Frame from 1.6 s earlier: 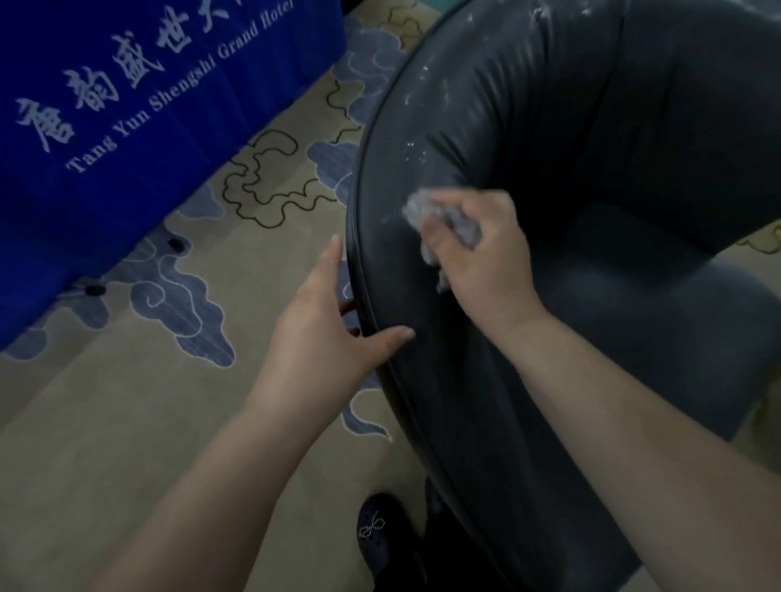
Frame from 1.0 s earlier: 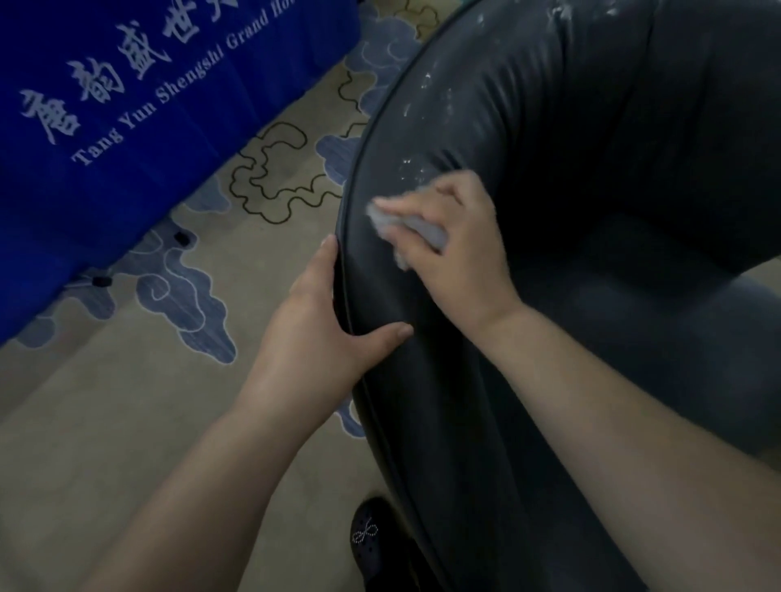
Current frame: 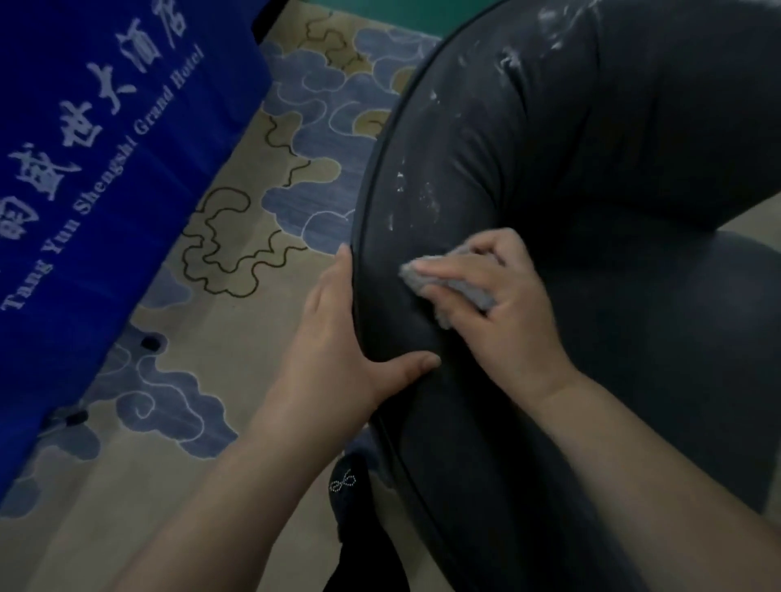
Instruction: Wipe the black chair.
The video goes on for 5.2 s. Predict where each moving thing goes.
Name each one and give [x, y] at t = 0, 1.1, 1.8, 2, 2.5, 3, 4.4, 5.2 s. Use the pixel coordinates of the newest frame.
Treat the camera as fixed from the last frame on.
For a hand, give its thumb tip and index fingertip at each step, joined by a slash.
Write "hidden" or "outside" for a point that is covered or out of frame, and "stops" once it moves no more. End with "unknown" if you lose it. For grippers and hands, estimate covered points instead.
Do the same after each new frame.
gray cleaning cloth: [449, 286] [400, 172] [465, 168] [466, 86] [468, 56] [509, 58] [564, 66] [599, 44]
left hand: [438, 361]/[347, 237] [413, 294]/[383, 175] [433, 217]/[399, 103] [437, 181]/[415, 71] [425, 129]/[443, 29] [419, 132]/[448, 29] [504, 60]/outside [519, 23]/outside
right hand: [428, 285]/[424, 260] [365, 175]/[366, 155] [436, 167]/[444, 134] [440, 88]/[447, 62] [445, 47]/[455, 32] [487, 53]/[501, 34] [549, 53]/[564, 34] [588, 34]/[599, 23]

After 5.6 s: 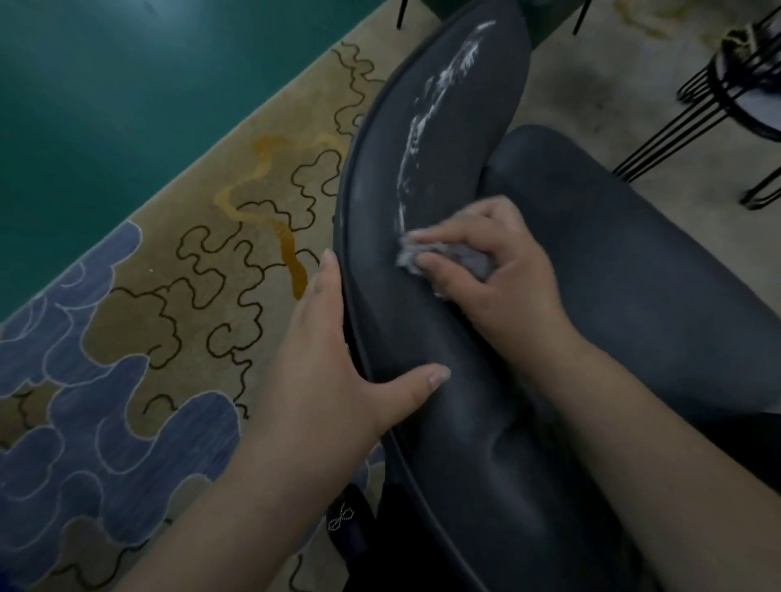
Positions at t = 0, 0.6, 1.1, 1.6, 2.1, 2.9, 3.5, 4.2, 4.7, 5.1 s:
gray cleaning cloth: [447, 256] [448, 230] [417, 152] [446, 84] [463, 66] [496, 30] [497, 47] [528, 11] [519, 38] [490, 167]
left hand: [455, 385]/[349, 237] [439, 278]/[346, 163] [436, 257]/[346, 138] [436, 192]/[367, 95] [446, 143]/[399, 51] [472, 93]/[453, 43] [476, 80]/outside [474, 84]/outside [470, 90]/[452, 15] [471, 92]/[446, 18]
right hand: [418, 257]/[417, 234] [411, 236]/[411, 212] [386, 148]/[389, 131] [419, 76]/[422, 62] [440, 56]/[445, 44] [478, 19]/[486, 4] [478, 37]/[483, 21] outside [512, 18]/[515, 15] [471, 161]/[479, 145]

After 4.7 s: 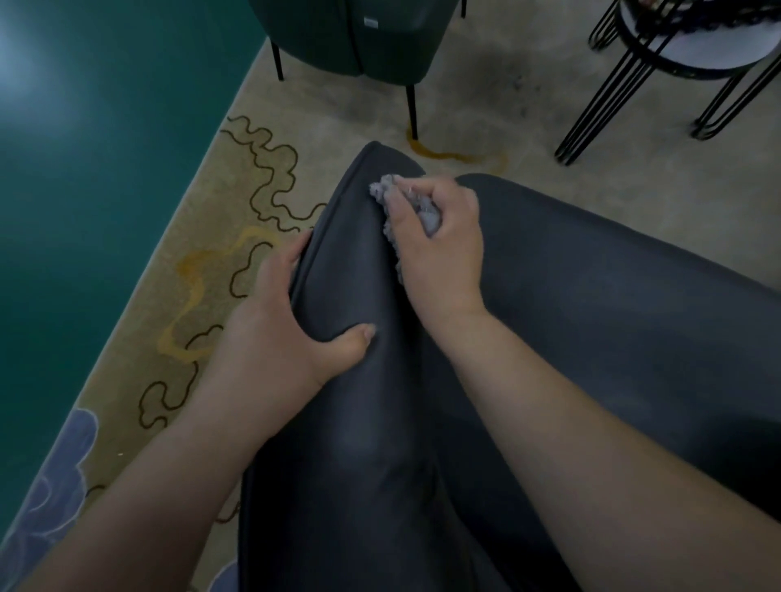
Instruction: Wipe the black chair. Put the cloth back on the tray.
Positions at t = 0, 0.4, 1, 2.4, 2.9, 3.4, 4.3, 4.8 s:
gray cleaning cloth: [410, 211] [438, 439] outside hidden hidden hidden outside hidden
left hand: [373, 334]/[312, 226] [376, 328]/[307, 227] [377, 581]/[339, 461] unknown
right hand: [391, 193]/[393, 187] [410, 424]/[413, 431] outside unknown

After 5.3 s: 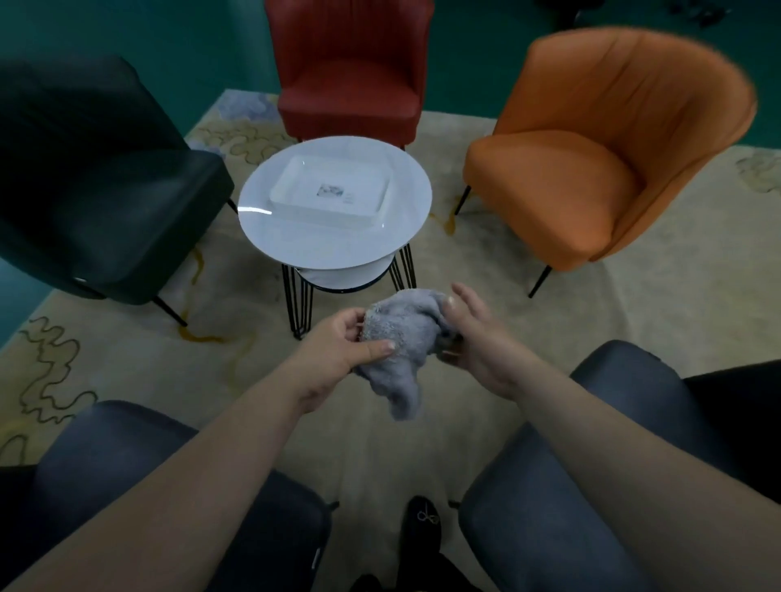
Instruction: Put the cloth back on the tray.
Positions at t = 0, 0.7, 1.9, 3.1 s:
gray cleaning cloth: [404, 342] [376, 266] [356, 148] [336, 179]
left hand: [393, 346]/[387, 319] [359, 271]/[362, 244] [294, 160]/[283, 140] [310, 205]/[306, 172]
right hand: [437, 299]/[443, 284] [391, 277]/[386, 247] [359, 138]/[364, 135] [339, 180]/[342, 184]

